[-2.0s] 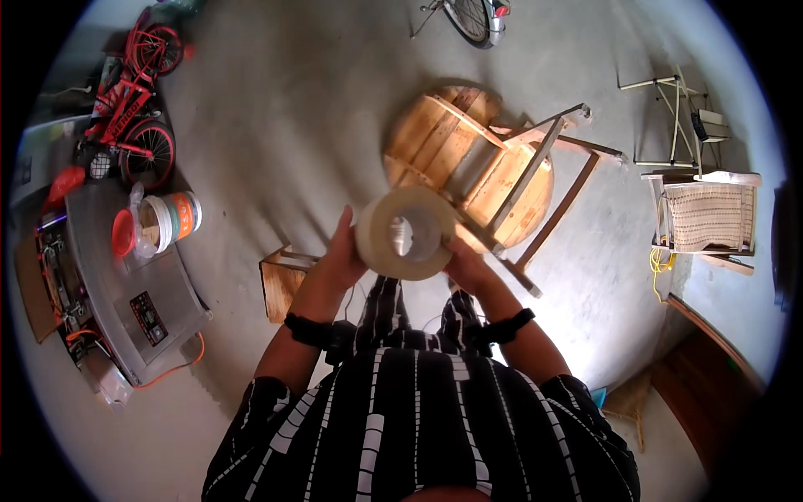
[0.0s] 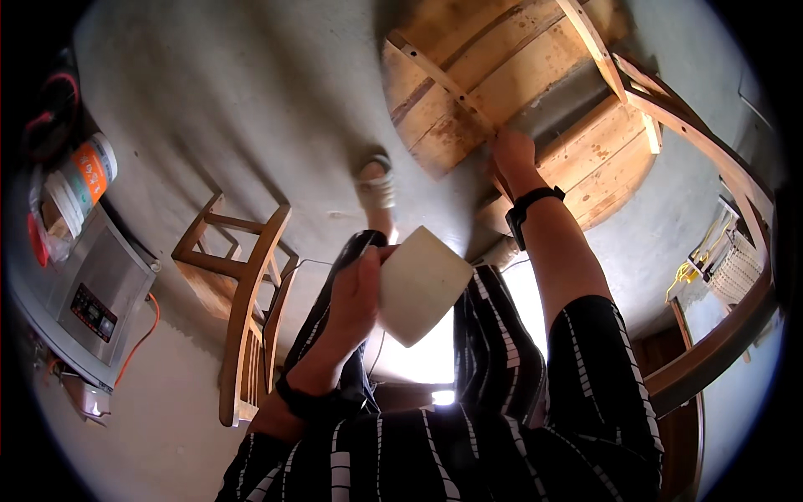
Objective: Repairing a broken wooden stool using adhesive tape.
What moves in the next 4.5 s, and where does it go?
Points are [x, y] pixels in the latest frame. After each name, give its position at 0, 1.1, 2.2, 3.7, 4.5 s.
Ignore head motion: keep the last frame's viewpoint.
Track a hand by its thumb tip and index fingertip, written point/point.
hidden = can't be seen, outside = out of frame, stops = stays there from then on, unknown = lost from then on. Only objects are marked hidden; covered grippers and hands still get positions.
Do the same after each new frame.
roll of adhesive tape: [423, 286] [409, 292] [528, 380] [603, 424] [587, 397]
broken round wooden folding table: [546, 107] [574, 131] [653, 204] [714, 335] [711, 345]
left hand: [371, 245]/[400, 247] [433, 226]/[428, 164] [582, 321]/[570, 299] [651, 400]/[667, 363] [644, 349]/[639, 323]
right hand: [485, 133]/[496, 133] [540, 171]/[546, 166] [586, 228]/[591, 218] [704, 383]/[721, 352] [705, 389]/[714, 370]

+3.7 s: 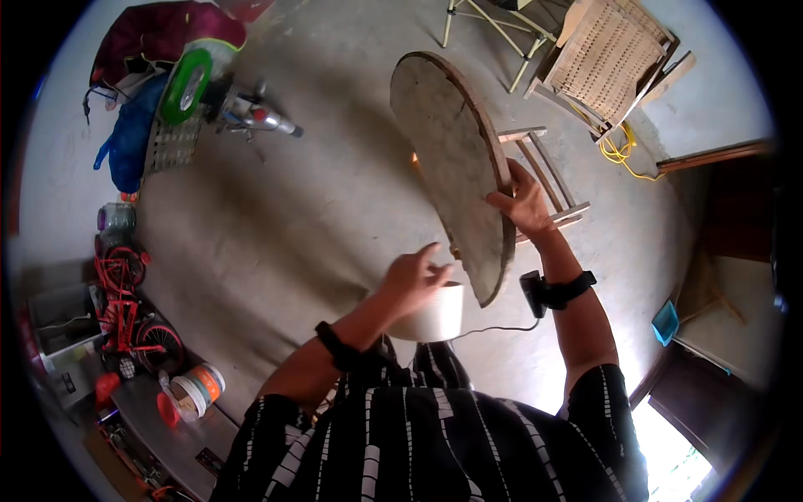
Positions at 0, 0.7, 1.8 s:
roll of adhesive tape: [428, 314] [361, 304] [534, 289]
broken round wooden folding table: [467, 176] [526, 160] [624, 187]
left hand: [450, 266]/[434, 241] [382, 261]/[388, 256] [542, 250]/[542, 237]
right hand: [490, 192]/[492, 161] [580, 168]/[574, 150] [676, 209]/[663, 186]

